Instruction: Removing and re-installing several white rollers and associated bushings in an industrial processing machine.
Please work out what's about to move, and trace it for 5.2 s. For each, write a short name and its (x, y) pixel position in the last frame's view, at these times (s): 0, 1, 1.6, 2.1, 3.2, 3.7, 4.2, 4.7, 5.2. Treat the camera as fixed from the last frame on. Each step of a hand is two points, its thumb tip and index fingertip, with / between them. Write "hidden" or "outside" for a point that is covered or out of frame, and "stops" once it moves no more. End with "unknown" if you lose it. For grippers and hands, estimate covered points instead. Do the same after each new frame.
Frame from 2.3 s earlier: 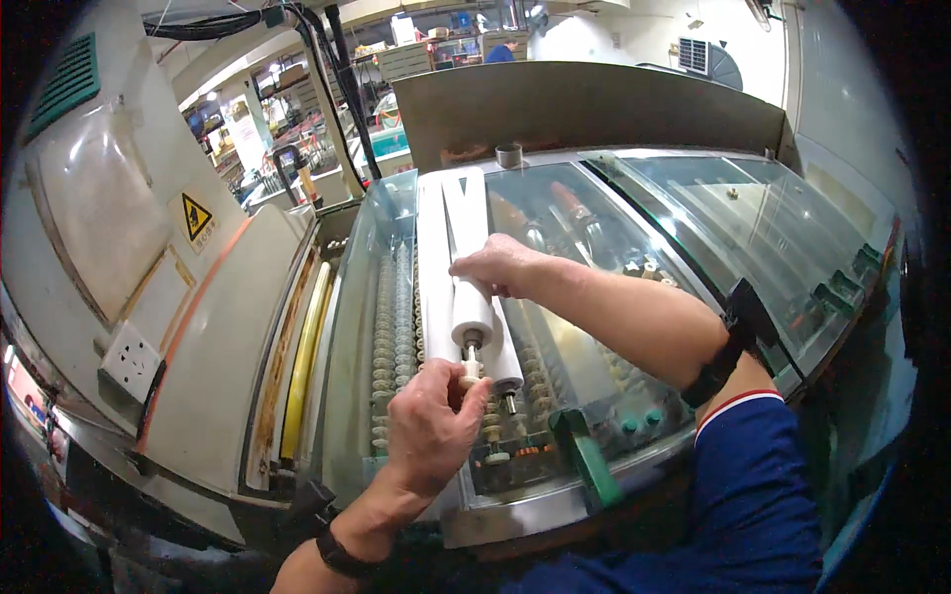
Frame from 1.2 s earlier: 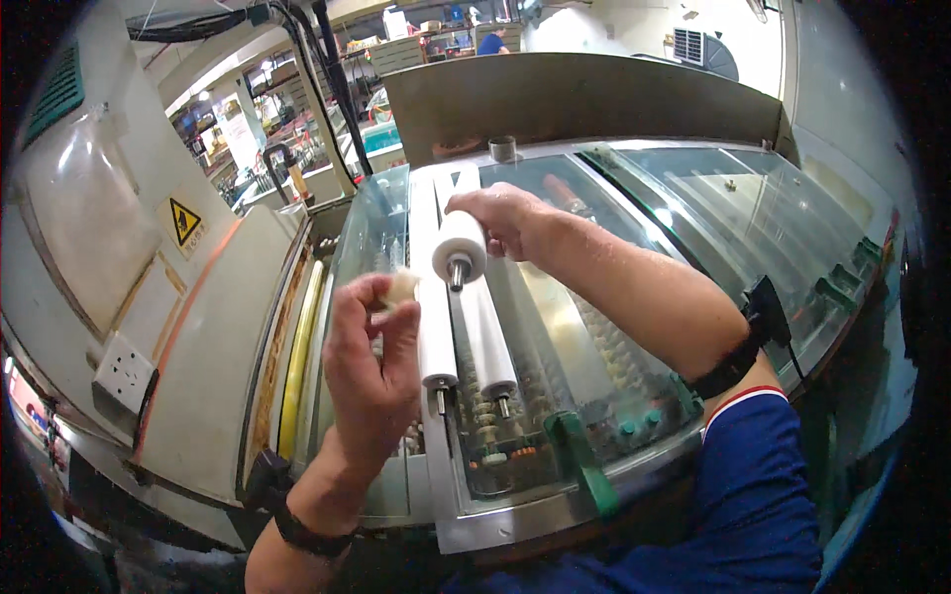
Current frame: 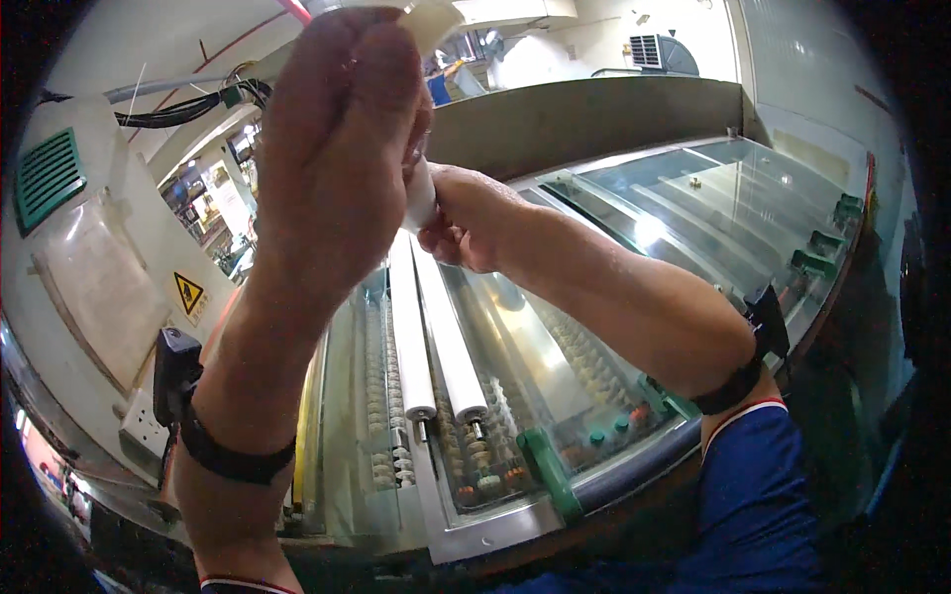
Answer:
white roller with metal shaft: (421, 193) (387, 155) (295, 203) (288, 297) (251, 397) (265, 403) (268, 394) (273, 393) (279, 394)
small cream plastic bushing: (431, 24) hidden (298, 451) (259, 480) (255, 503) (256, 478) (256, 467) (258, 469) (264, 474)
left hand: (372, 21)/(401, 39) (59, 134)/(71, 129) (303, 462)/(293, 452) (269, 490)/(256, 483) (265, 504)/(251, 504) (262, 481)/(251, 480) (261, 467)/(252, 468) (264, 471)/(252, 470) (270, 477)/(259, 475)
right hand: (406, 175)/(405, 202) (392, 225)/(406, 199) (261, 182)/(284, 181) (265, 290)/(279, 290) (260, 390)/(267, 397) (271, 406)/(279, 409) (272, 404)/(278, 406) (279, 405)/(284, 406) (283, 405)/(289, 407)

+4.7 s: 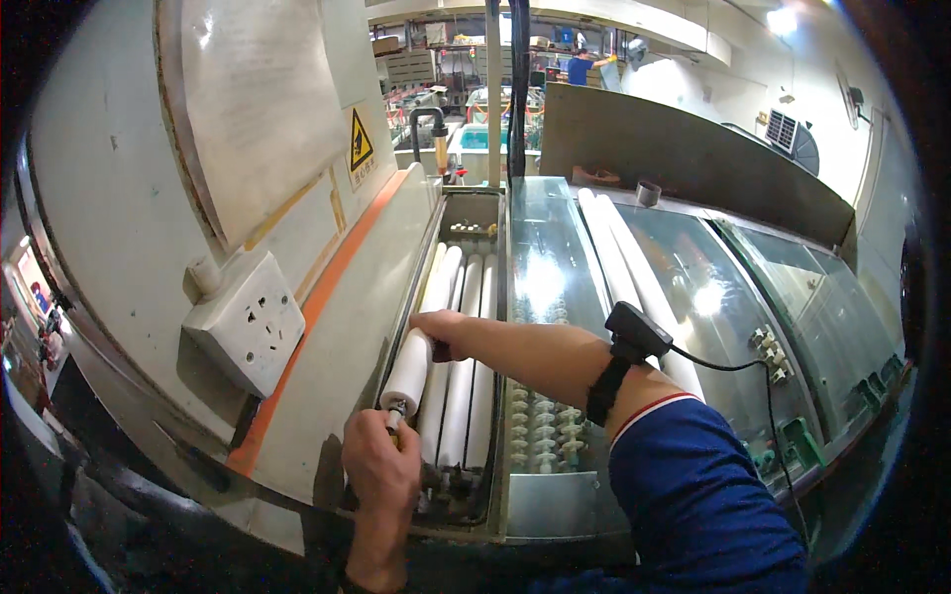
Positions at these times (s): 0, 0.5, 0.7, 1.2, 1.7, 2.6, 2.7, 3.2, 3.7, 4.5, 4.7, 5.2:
white roller with metal shaft: (428, 318) (431, 321) (429, 320) (434, 323) (433, 331) (440, 354) (428, 345) (441, 347) (434, 350) (435, 350) stops
left hand: (400, 424)/(384, 420) (402, 432)/(387, 426) (402, 430)/(386, 425) (405, 434)/(390, 431) (408, 432)/(393, 432) (395, 468)/(392, 473) (392, 472)/(372, 473) (396, 462)/(391, 460) (399, 473)/(397, 466) (405, 465)/(398, 464) (399, 468)/(392, 462) (404, 456)/(399, 457)
right hand: (406, 330)/(409, 333) (408, 331)/(412, 335) (408, 331)/(411, 336) (404, 332)/(410, 340) (424, 332)/(434, 330) (462, 384)/(435, 371) (469, 388)/(442, 376) (476, 380)/(453, 369) (444, 423)/(420, 420) (407, 411)/(403, 409) (424, 398)/(418, 399) (430, 415)/(423, 413)

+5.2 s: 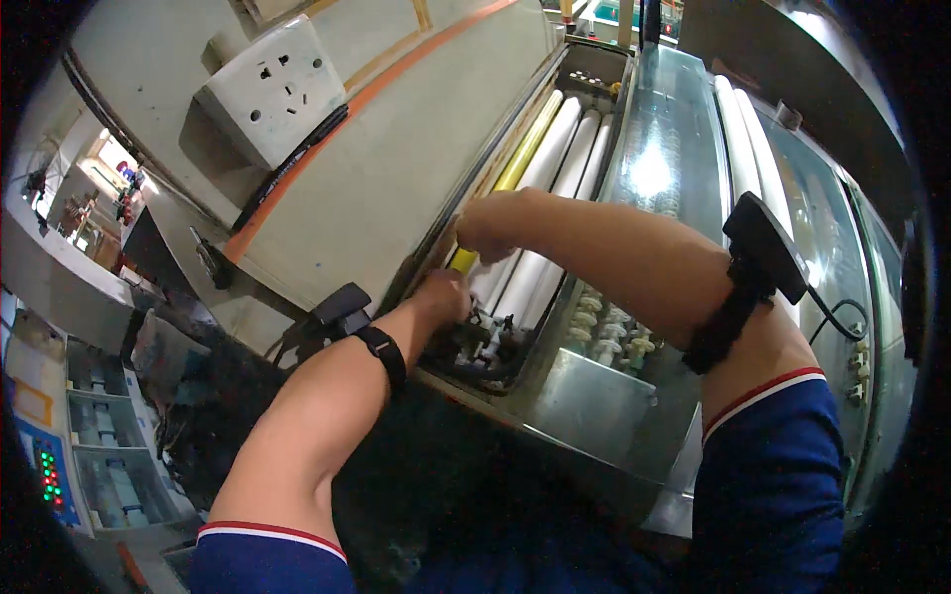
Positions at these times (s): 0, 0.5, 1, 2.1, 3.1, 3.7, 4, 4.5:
left hand: (460, 301)/(455, 301) (464, 306)/(462, 299) (467, 311)/(465, 309) (460, 337)/(451, 321) (459, 312)/(450, 299) (453, 312)/(446, 305) (452, 312)/(450, 304) (457, 308)/(451, 314)
right hand: (496, 257)/(490, 253) (506, 271)/(492, 263) (504, 284)/(485, 274) (501, 264)/(481, 260) (499, 258)/(482, 251) (489, 239)/(477, 241) (486, 242)/(465, 242) (485, 238)/(465, 233)

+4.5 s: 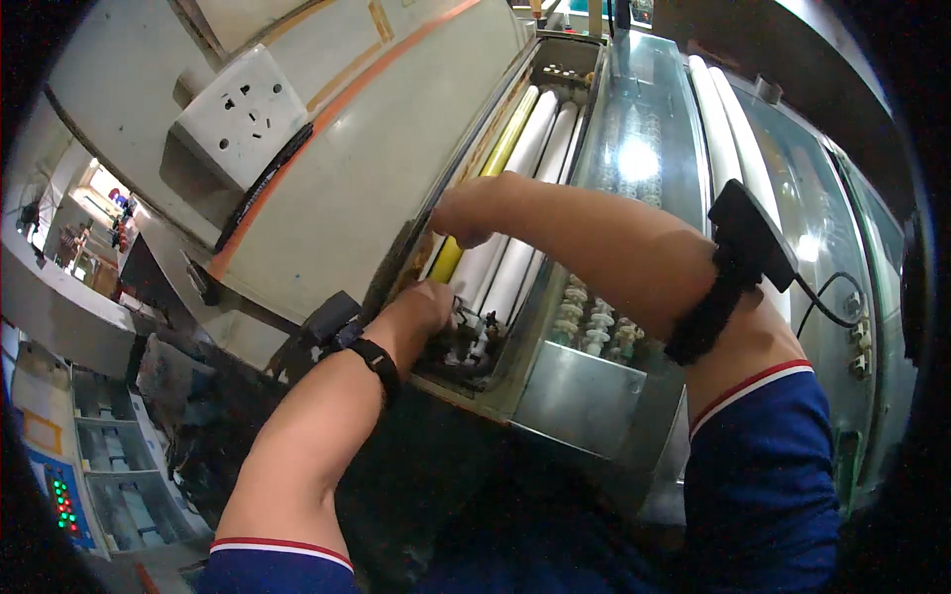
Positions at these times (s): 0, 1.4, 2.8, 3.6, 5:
white roller with metal shaft: (753, 163) (753, 163) (753, 163) (783, 194) (734, 158)
small cream plastic bushing: hidden (856, 311) (739, 301) (759, 367) hidden
left hand: (441, 312)/(436, 319) (686, 326)/(686, 282) (738, 319)/(729, 297) (760, 392)/(744, 377) (689, 334)/(662, 328)
right hand: (459, 240)/(440, 238) (857, 330)/(858, 321) (804, 240)/(803, 210) (771, 210)/(768, 223) (707, 120)/(710, 126)

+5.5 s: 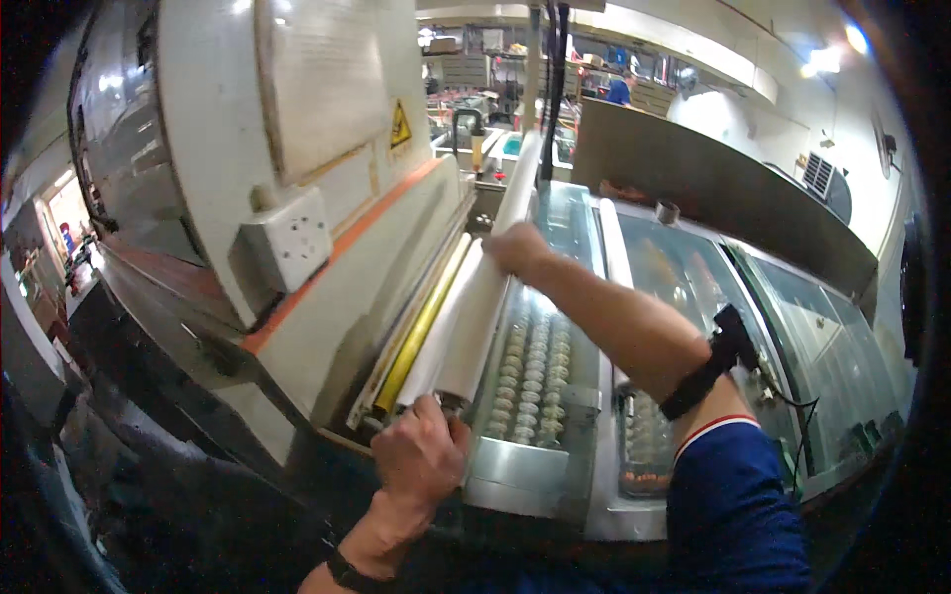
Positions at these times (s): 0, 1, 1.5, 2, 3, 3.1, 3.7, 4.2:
white roller with metal shaft: (496, 260) (456, 301) (461, 306) (459, 306) (458, 314) (462, 313) (457, 338) hidden
left hand: (450, 416)/(428, 419) (426, 378)/(407, 384) (431, 391)/(414, 394) (434, 391)/(418, 391) (429, 405)/(422, 398) (427, 405)/(421, 399) (426, 409)/(422, 404) (568, 355)/(555, 350)
right hand: (483, 248)/(498, 258) (456, 301)/(466, 304) (467, 312)/(472, 315) (466, 314)/(466, 311) (460, 372)/(442, 374) (458, 373)/(443, 375) (425, 341)/(415, 331) (687, 270)/(683, 260)

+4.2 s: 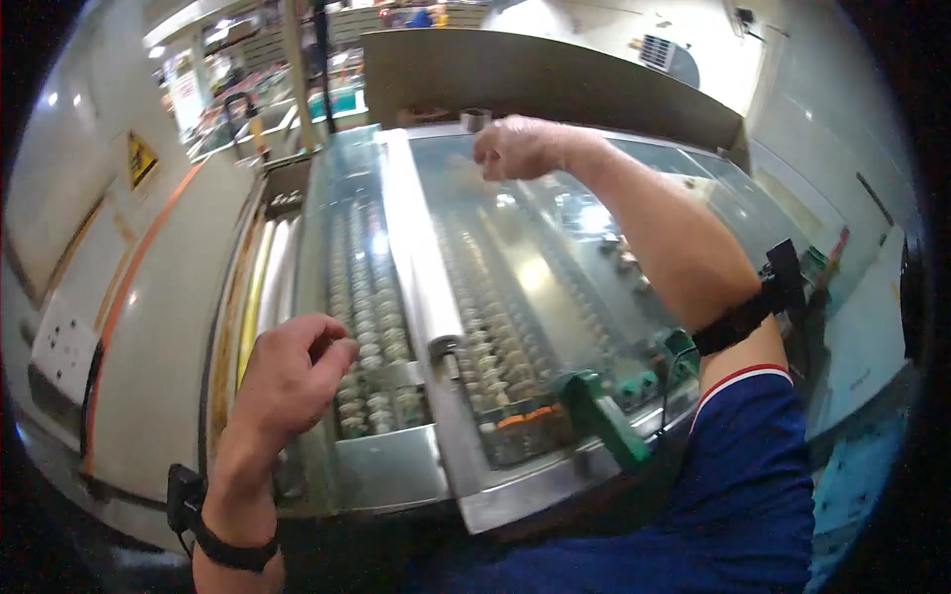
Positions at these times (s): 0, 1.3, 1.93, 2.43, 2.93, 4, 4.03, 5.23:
white roller with metal shaft: (418, 235) (418, 235) (418, 235) (418, 235) (419, 244) (401, 230) (401, 228) (229, 290)
small cream plastic bushing: hidden hidden (348, 315) (371, 329) (374, 363) (386, 340) (387, 338) hidden
left hand: (346, 344)/(336, 339) (457, 312)/(431, 286) (355, 318)/(353, 296) (385, 333)/(373, 327) (376, 376)/(375, 360) (402, 337)/(379, 342) (402, 336)/(378, 343) (263, 461)/(248, 467)
right hand: (491, 176)/(487, 166) (430, 308)/(445, 291) (361, 310)/(362, 333) (383, 309)/(394, 337) (401, 286)/(447, 287) (385, 252)/(388, 261) (386, 251)/(389, 261) (248, 277)/(270, 281)

